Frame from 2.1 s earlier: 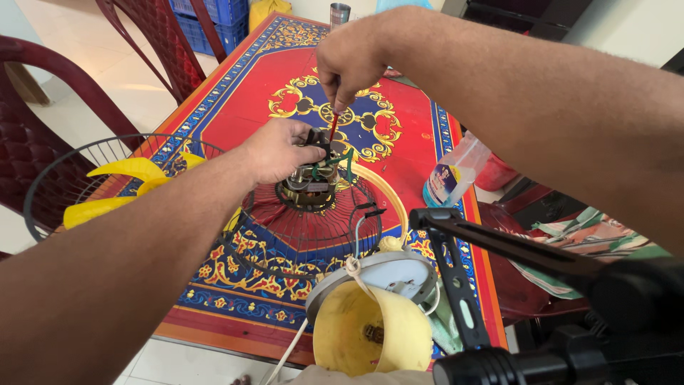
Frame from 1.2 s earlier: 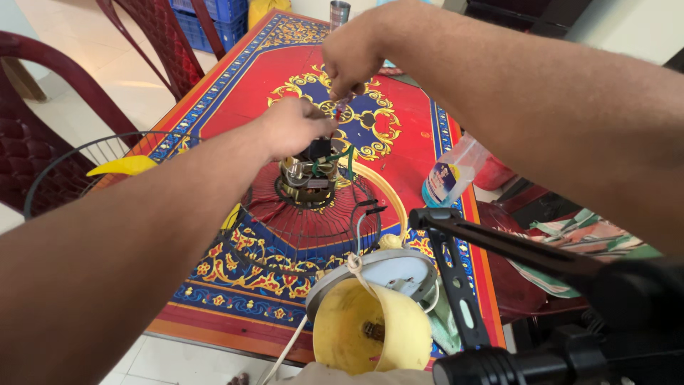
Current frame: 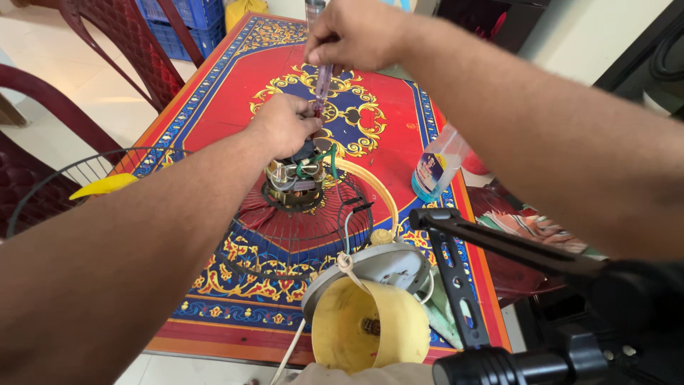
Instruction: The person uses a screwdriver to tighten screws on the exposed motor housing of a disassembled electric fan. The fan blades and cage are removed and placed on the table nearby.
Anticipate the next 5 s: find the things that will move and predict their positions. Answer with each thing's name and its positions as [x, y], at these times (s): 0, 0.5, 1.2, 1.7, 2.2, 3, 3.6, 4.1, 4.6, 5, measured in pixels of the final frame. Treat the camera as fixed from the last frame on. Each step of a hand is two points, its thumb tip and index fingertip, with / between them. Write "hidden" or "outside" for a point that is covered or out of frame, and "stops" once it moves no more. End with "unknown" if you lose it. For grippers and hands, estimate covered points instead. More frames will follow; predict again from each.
right hand: [318, 64]/[311, 57] [322, 65]/[323, 57] [319, 71]/[318, 59] [317, 71]/[303, 56] [319, 56]/[303, 47] [322, 52]/[305, 32] [325, 54]/[320, 32] [317, 57]/[311, 43] [323, 54]/[314, 38] [323, 52]/[317, 39]

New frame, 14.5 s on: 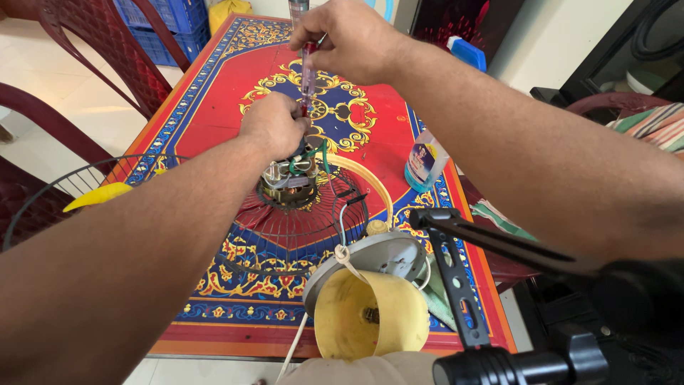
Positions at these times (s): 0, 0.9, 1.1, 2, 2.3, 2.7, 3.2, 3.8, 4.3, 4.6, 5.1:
left hand: [307, 126]/[298, 123] [309, 126]/[299, 126] [309, 127]/[298, 128] [310, 127]/[300, 128] [309, 126]/[299, 126] [310, 127]/[301, 128] [314, 132]/[304, 127] [307, 132]/[301, 128] [302, 137]/[284, 130] [305, 156]/[282, 141] [303, 157]/[283, 142]
right hand: [307, 63]/[301, 44] [307, 64]/[300, 52] [302, 68]/[301, 53] [307, 100]/[297, 51] [305, 101]/[298, 50] [305, 103]/[301, 51] [304, 101]/[299, 50] [303, 102]/[296, 52] stops

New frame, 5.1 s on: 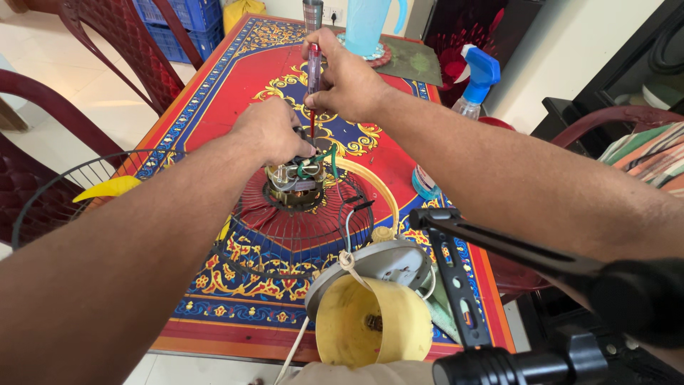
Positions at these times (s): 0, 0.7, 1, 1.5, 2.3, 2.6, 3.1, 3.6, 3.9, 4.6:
red screwdriver with clear handle: [313, 91] [315, 91] [314, 88] [290, 80] [285, 96] [281, 95] [279, 98] [278, 100] stops
left hand: [311, 158]/[291, 142] [311, 158]/[291, 134] [307, 154]/[295, 130] [277, 134]/[283, 132] [275, 159]/[275, 154] [275, 162]/[278, 156] [276, 160]/[277, 156] [281, 167]/[277, 151] [281, 164]/[277, 155] [282, 154]/[276, 151]
right hand: [308, 102]/[307, 56] [308, 102]/[312, 54] [309, 93]/[310, 46] [283, 85]/[273, 24] [277, 104]/[277, 49] [274, 105]/[274, 51] [270, 111]/[264, 42] [267, 91]/[264, 41] [264, 92]/[256, 43] [275, 90]/[258, 39]

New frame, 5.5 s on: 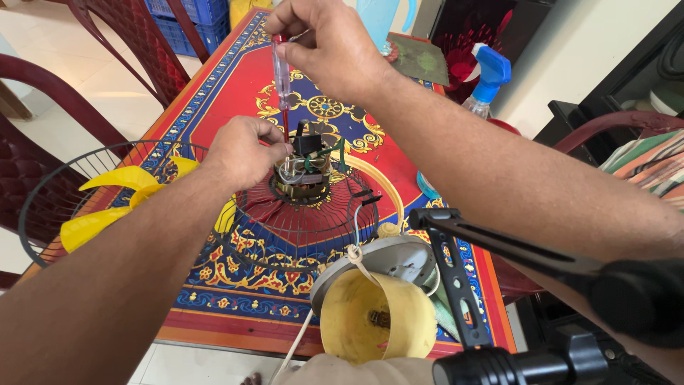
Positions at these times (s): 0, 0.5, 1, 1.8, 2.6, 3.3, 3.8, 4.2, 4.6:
left hand: [288, 152]/[280, 151] [289, 150]/[278, 149] [288, 151]/[277, 150] [287, 151]/[276, 150] [290, 122]/[280, 119] [299, 122]/[303, 113] [297, 110]/[291, 103] [300, 114]/[292, 109] [301, 108]/[298, 101]
right hand: [281, 50]/[276, 31] [277, 52]/[278, 34] [276, 49]/[273, 30] [274, 53]/[277, 37] [285, 44]/[269, 31] [281, 60]/[269, 50] [281, 70]/[281, 48] [281, 67]/[302, 57] [285, 77]/[291, 52]

